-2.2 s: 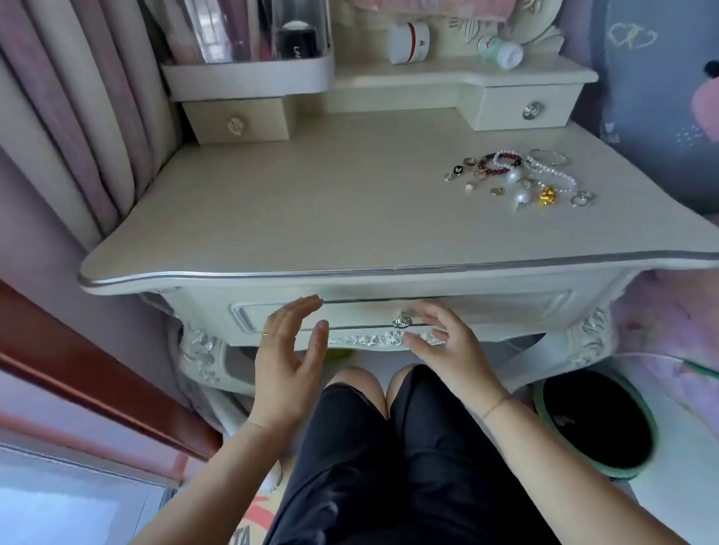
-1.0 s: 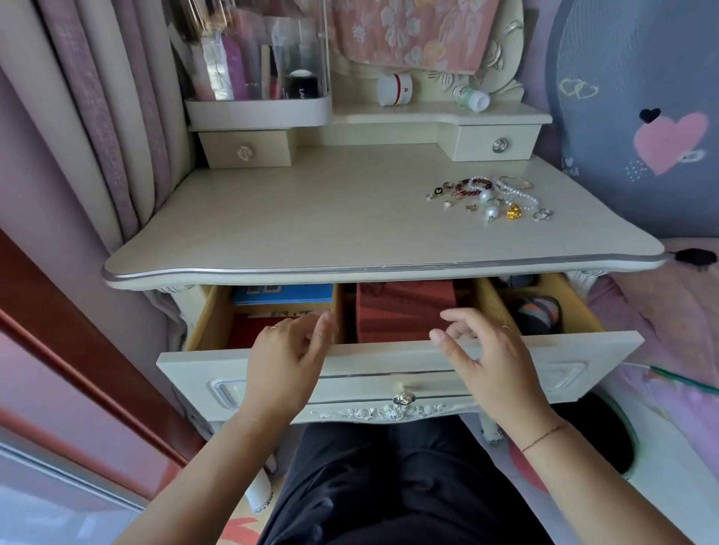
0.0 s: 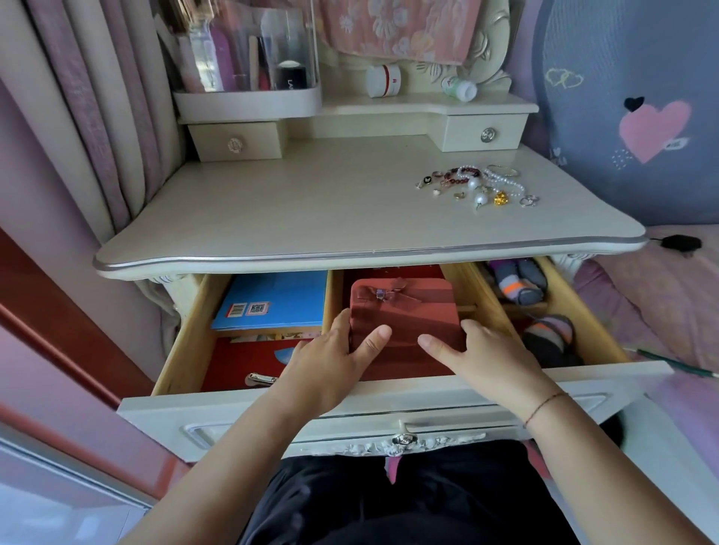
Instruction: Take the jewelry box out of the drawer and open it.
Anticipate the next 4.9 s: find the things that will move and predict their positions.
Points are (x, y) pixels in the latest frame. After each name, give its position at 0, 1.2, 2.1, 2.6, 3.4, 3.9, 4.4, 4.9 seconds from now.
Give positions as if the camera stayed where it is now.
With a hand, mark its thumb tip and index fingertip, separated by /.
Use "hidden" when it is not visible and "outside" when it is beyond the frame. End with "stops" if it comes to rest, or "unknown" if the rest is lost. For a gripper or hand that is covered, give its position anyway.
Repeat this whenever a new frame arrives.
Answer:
white drawer with crystal knob: (402, 410) (402, 410) (402, 410) (399, 395) (385, 308) (381, 296) stops
red jewelry box: (404, 326) (404, 240) (367, 183) stops
left hand: (388, 328)/(357, 306) (384, 259)/(347, 214) (362, 194)/(327, 163) (352, 394)/(323, 272) (329, 288)/(322, 238) (304, 278)/(318, 236) (323, 286)/(320, 239) (319, 164)/(311, 167)
right hand: (419, 332)/(453, 338) (441, 272)/(470, 234) (393, 204)/(414, 168) (425, 396)/(429, 272) (410, 291)/(433, 235) (425, 272)/(436, 233) (423, 269)/(437, 229) (386, 179)/(407, 149)

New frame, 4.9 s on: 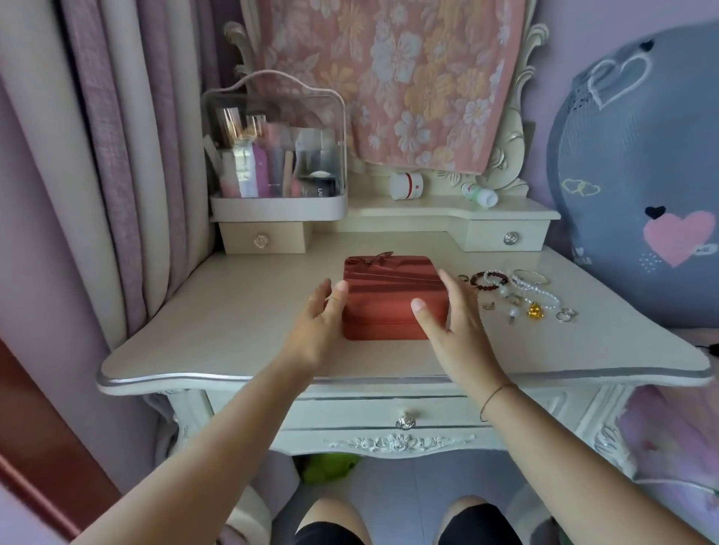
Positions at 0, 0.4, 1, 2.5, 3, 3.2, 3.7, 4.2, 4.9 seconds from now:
red jewelry box: (392, 297) (388, 300) (387, 303) (382, 300) (382, 302) (384, 302) (377, 296) (368, 301) (367, 305)
left hand: (346, 281)/(336, 276) (315, 248)/(331, 254) (321, 291)/(330, 280) (408, 337)/(403, 328) (390, 332)/(373, 285) (390, 333)/(373, 289) (379, 322)/(369, 280) (391, 329)/(364, 286) (394, 327)/(371, 292)
right hand: (416, 298)/(437, 265) (416, 282)/(410, 262) (413, 282)/(405, 261) (419, 303)/(427, 278) (415, 334)/(419, 338) (423, 331)/(430, 341) (446, 308)/(443, 316) (413, 337)/(405, 342) (430, 286)/(437, 297)

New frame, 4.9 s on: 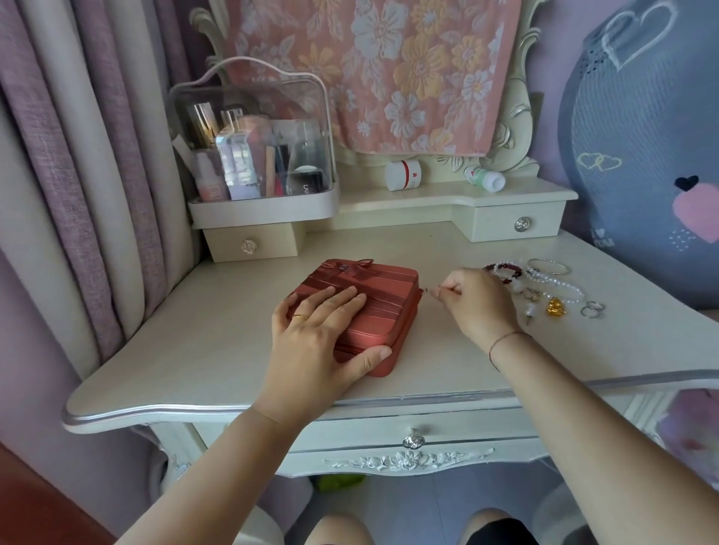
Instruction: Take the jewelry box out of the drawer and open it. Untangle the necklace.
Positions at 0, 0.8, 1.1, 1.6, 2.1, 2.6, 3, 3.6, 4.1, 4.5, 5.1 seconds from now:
red jewelry box: (363, 312) (354, 317) (365, 315) (373, 303) (375, 303) (372, 297) (373, 297) (377, 301) (366, 296) (258, 288) (239, 285)
tangled silver necklace: hidden hidden (354, 344) (354, 344) (354, 344) (349, 341) (348, 343) (371, 269) (408, 248) (386, 275) (374, 291)
left hand: (390, 342)/(364, 299) (297, 292)/(323, 292) (292, 256)/(310, 239) (326, 242)/(327, 233) (326, 246)/(328, 237) (324, 245)/(327, 238) (338, 252)/(326, 241) (335, 293)/(335, 252) (316, 293)/(326, 253) (230, 286)/(234, 256) (192, 255)/(197, 253)
right hand: (432, 286)/(441, 298) (407, 322)/(400, 301) (416, 276)/(409, 260) (408, 260)/(405, 231) (404, 271)/(402, 255) (341, 350)/(344, 329) (349, 340)/(362, 340) (377, 244)/(362, 254) (411, 228)/(421, 243) (386, 247)/(391, 260) (368, 270)/(364, 271)

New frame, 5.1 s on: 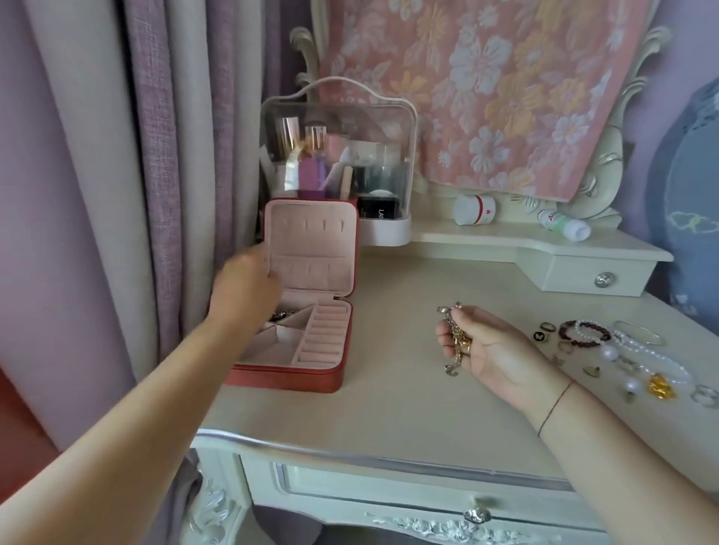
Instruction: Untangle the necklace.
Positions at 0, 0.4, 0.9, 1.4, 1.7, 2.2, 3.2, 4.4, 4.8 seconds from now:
tangled silver necklace: (455, 337) (475, 339) (469, 337) (486, 325) (491, 330) (505, 310) (495, 357) (474, 366) (471, 364)
thin necklace with gold pendant: hidden hidden hidden (435, 324) (413, 333) (404, 332) (415, 330) stops
left hand: (265, 269)/(269, 267) (453, 305)/(462, 305) (470, 340)/(471, 320) (430, 291)/(450, 292) (402, 281)/(422, 275) (407, 278)/(416, 276) (434, 289)/(436, 280) (440, 293)/(440, 286) (443, 292)/(441, 283)
right hand: (449, 312)/(446, 313) (467, 317)/(466, 318) (463, 315)/(461, 314) (483, 300)/(476, 302) (482, 305)/(475, 307) (507, 276)/(507, 290) (468, 339)/(485, 369) (473, 302)/(472, 319) (477, 296)/(479, 314)

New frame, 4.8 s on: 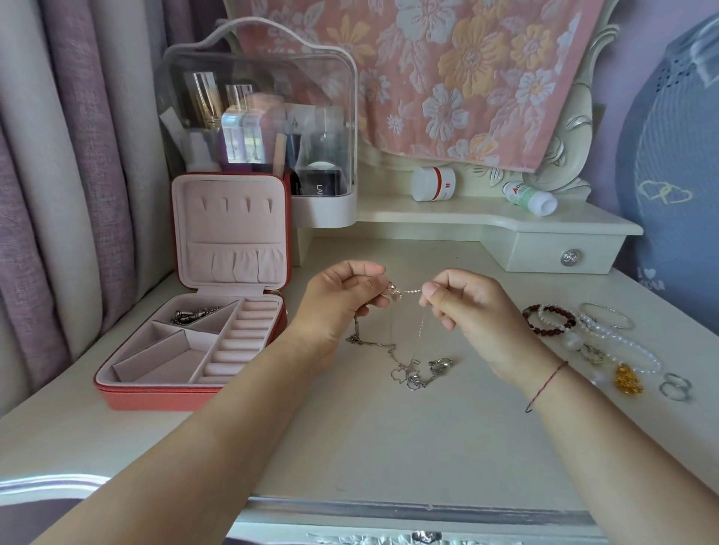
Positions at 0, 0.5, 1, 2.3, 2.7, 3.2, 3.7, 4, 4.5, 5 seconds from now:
tangled silver necklace: (418, 365) (419, 367) (427, 365) (420, 334) (417, 314) (414, 301) (431, 287) (456, 285) (454, 282) (445, 298)
thin necklace with gold pendant: (357, 331) (355, 332) (371, 338) hidden (387, 344) stops
left hand: (386, 281)/(383, 271) (376, 276)/(376, 269) (359, 307)/(374, 306) (429, 304)/(439, 312) (411, 288)/(421, 287) (410, 290)/(411, 299) (406, 278)/(407, 300) (400, 276)/(401, 296) (393, 268)/(397, 273) (433, 338)/(440, 305)
right hand: (423, 285)/(425, 307) (437, 287)/(435, 306) (445, 275)/(444, 287) (432, 290)/(424, 295) (422, 285)/(407, 296) (420, 300)/(409, 310) (450, 262)/(455, 282) (466, 249)/(469, 277) (470, 248)/(469, 274) (460, 257)/(450, 286)

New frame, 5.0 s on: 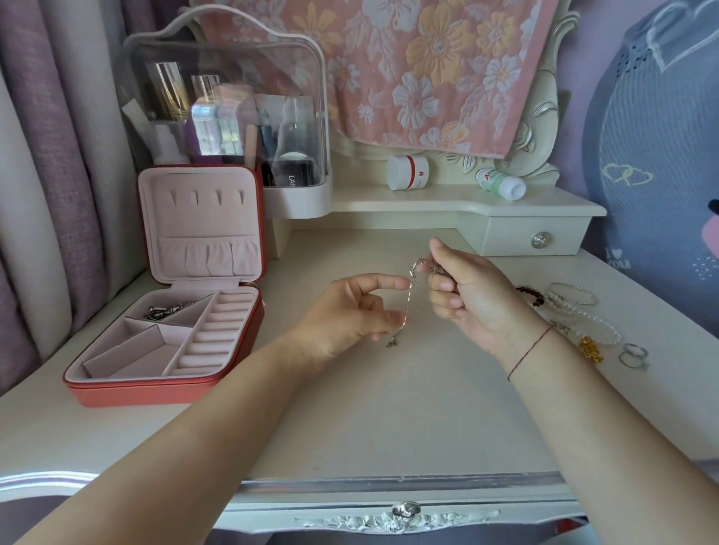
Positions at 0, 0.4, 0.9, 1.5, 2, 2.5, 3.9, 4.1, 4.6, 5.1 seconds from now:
tangled silver necklace: (416, 281) (428, 307) (394, 289) (411, 278) (420, 289) (421, 290) (399, 283) (398, 282) (400, 280) (409, 283)
left hand: (406, 320)/(412, 288) (411, 306)/(419, 310) (385, 262)/(400, 289) (395, 287)/(399, 291) (408, 285)/(426, 306) (404, 301)/(410, 301) (390, 272)/(399, 283) (391, 273)/(395, 289) (392, 280)/(394, 288) (400, 295)/(394, 285)
right hand: (429, 240)/(420, 269) (422, 247)/(413, 266) (410, 269)/(382, 265) (430, 260)/(414, 250) (433, 255)/(425, 244) (429, 267)/(410, 255) (416, 266)/(413, 273) (416, 264)/(412, 271) (422, 262)/(421, 267) (429, 259)/(426, 267)

